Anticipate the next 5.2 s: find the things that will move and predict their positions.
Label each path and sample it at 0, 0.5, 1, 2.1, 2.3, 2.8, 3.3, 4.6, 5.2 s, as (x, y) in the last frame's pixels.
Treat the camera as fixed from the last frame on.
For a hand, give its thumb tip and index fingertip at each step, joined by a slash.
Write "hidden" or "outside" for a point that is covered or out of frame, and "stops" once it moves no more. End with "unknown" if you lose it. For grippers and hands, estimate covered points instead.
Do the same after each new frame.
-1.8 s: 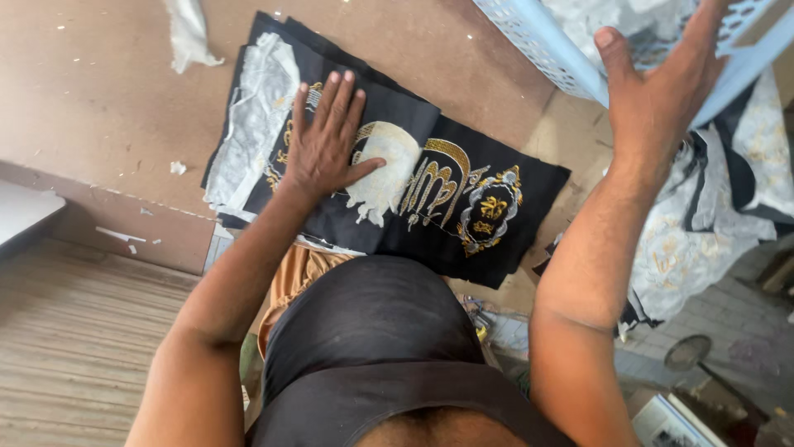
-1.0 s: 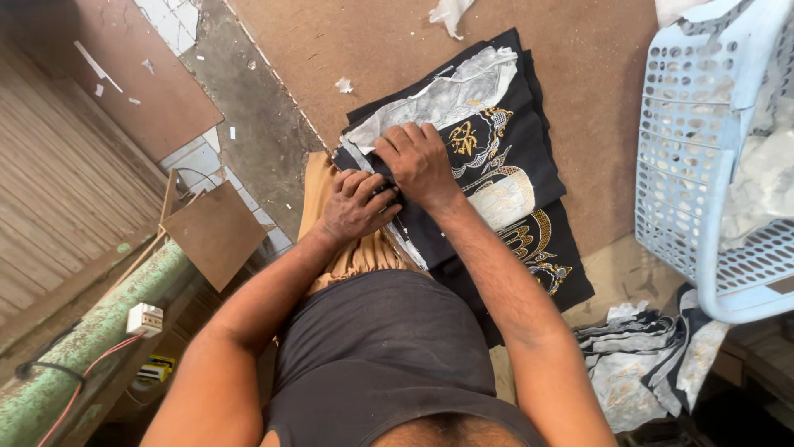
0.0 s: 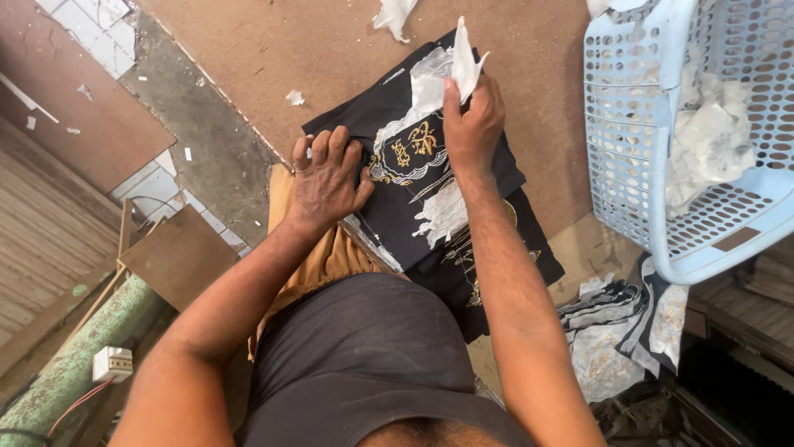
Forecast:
black embroidered cloth panel: (416, 174) (416, 174) (416, 174) (423, 144) (409, 141) (407, 152) (466, 214) (505, 255) (505, 255)
long white backing paper piece: (447, 75) (511, 62) (777, 98) hidden hidden hidden hidden hidden hidden
small white backing paper scrap: hidden hidden hidden hidden hidden hidden hidden (418, 246) (437, 253)
left hand: (368, 167)/(355, 141) (391, 154)/(374, 125) (398, 144)/(378, 117) (402, 77)/(394, 55) (376, 71)/(368, 61) (382, 109)/(373, 93) (394, 168)/(404, 143) (414, 228)/(438, 196) (414, 224)/(438, 191)
right hand: (445, 77)/(457, 80) (506, 67)/(523, 63) outside (738, 192)/(787, 201) (578, 249)/(583, 251) (367, 208)/(407, 185) (491, 260)/(487, 251) (394, 250)/(407, 253) (436, 259)/(442, 261)

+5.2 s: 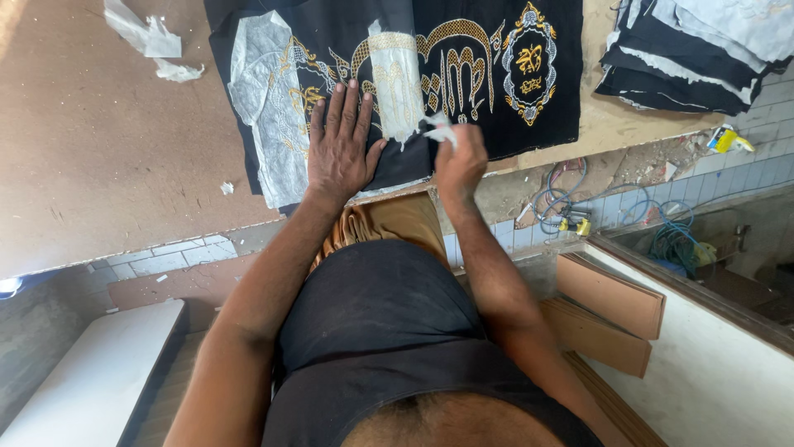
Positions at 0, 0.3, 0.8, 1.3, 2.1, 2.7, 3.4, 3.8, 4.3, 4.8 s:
small white backing paper scrap: (440, 129) (503, 107) (369, 21) outside hidden hidden hidden hidden hidden hidden
long white backing paper piece: (267, 106) (267, 106) (267, 106) (267, 106) (292, 83) (301, 54) (291, 43) outside outside hidden
left hand: (385, 140)/(366, 93) (382, 137)/(359, 92) (381, 78)/(329, 18) (381, 54)/outside (370, 186)/(354, 165) (345, 175)/(324, 164) (327, 168)/(304, 160) (326, 154)/(306, 161) (314, 117)/(281, 100) (234, 116)/(226, 117)
right hand: (447, 134)/(452, 129) (507, 114)/(508, 95) (358, 32)/(373, 10) outside (313, 154)/(302, 151) (301, 146)/(305, 127) (271, 136)/(281, 96) (273, 6)/outside outside unknown

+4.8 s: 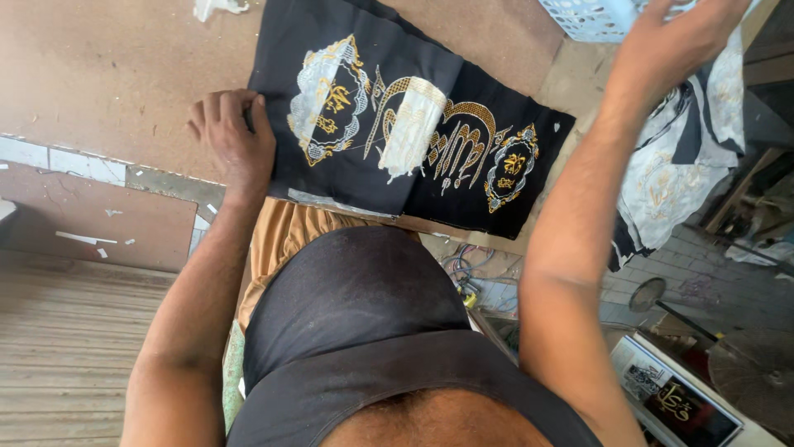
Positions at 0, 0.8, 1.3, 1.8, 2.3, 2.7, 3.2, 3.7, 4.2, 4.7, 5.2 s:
black embroidered cloth panel: (354, 109) (323, 109) (323, 112) (328, 113) (364, 138) (495, 175) (479, 173) (511, 174) stops
torn white backing paper wad: hidden hidden hidden hidden hidden (384, 149) (384, 149) (384, 149) (407, 153) (404, 153) (392, 176)
left hand: (261, 98)/(254, 95) (222, 137)/(212, 131) (230, 167)/(207, 157) (231, 169)/(223, 174) (332, 188)/(329, 188) (486, 247)/(482, 235) (303, 150)/(317, 129) (314, 167)/(315, 128) (342, 176)/(341, 131) (345, 178)/(342, 131) (358, 189)/(339, 123)

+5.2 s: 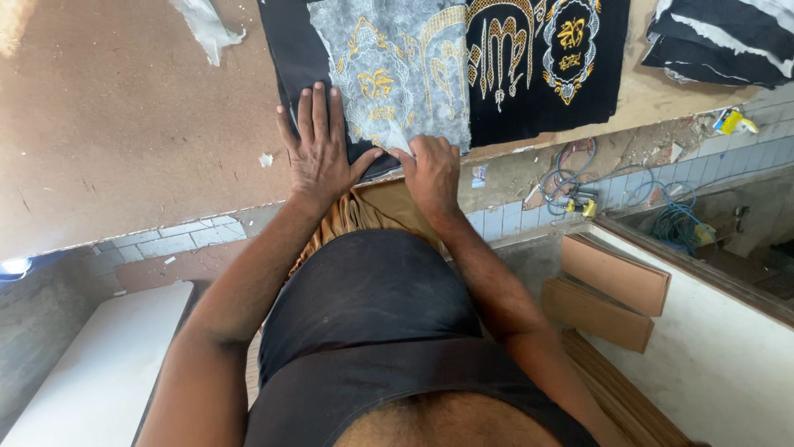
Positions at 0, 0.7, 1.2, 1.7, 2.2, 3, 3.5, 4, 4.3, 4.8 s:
torn white backing paper wad: (403, 118) (505, 102) (394, 131) outside outside outside outside outside outside outside
left hand: (379, 149)/(330, 93) (380, 156)/(329, 92) (364, 150)/(300, 100) (370, 141)/(303, 89) (376, 65)/(290, 28) (391, 1)/outside outside (390, 14)/outside (392, 8)/outside (396, 6)/outside
right hand: (394, 150)/(414, 152) (506, 109)/(524, 94) (384, 138)/(404, 126) outside outside outside outside outside outside outside

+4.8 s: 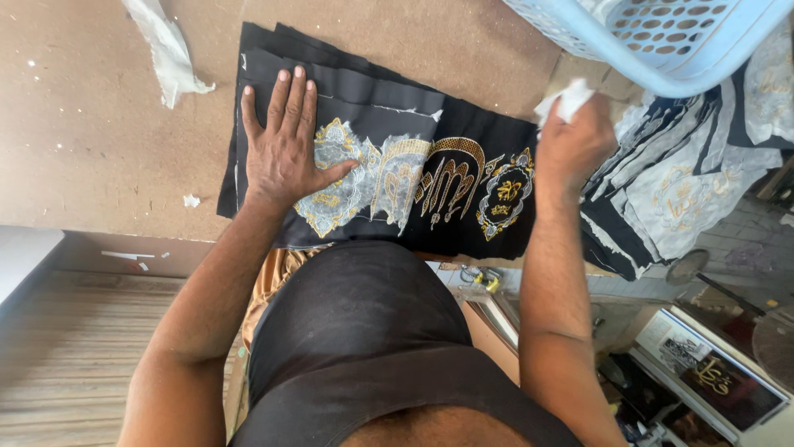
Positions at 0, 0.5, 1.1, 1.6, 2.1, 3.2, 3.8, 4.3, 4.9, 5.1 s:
black embroidered cloth panel: (335, 151) (335, 151) (335, 151) (335, 151) (335, 151) (350, 153) (362, 142) (477, 166) (497, 210) (470, 183)
left hand: (359, 162)/(304, 80) (361, 160)/(307, 78) (363, 157)/(311, 76) (362, 161)/(311, 80) (340, 161)/(300, 96) (242, 246)/(238, 230) (306, 226)/(308, 211) (338, 221)/(338, 199) (321, 213)/(326, 184) (327, 214)/(331, 185)

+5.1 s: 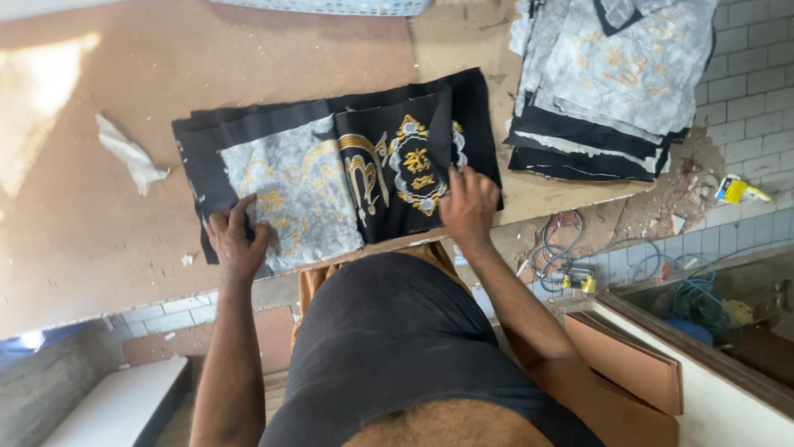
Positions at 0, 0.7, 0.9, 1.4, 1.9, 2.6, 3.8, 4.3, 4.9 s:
torn white backing paper wad: (293, 192) (293, 192) (293, 192) (297, 190) (305, 222) (323, 235) (302, 251) (276, 150) (309, 48)
left hand: (262, 224)/(252, 196) (246, 237)/(232, 207) (255, 246)/(233, 208) (257, 242)/(240, 208) (267, 239)/(243, 205) (286, 251)/(247, 201) (284, 253)/(241, 197) (262, 169)/(204, 141) (251, 154)/(188, 122)
right hand: (451, 191)/(454, 169) (285, 253)/(295, 233) (256, 261)/(267, 242) (260, 256)/(275, 257) (283, 253)/(301, 242) (309, 241)/(318, 227) (286, 246)/(276, 241) (256, 146)/(227, 133) (267, 41)/(262, 29)

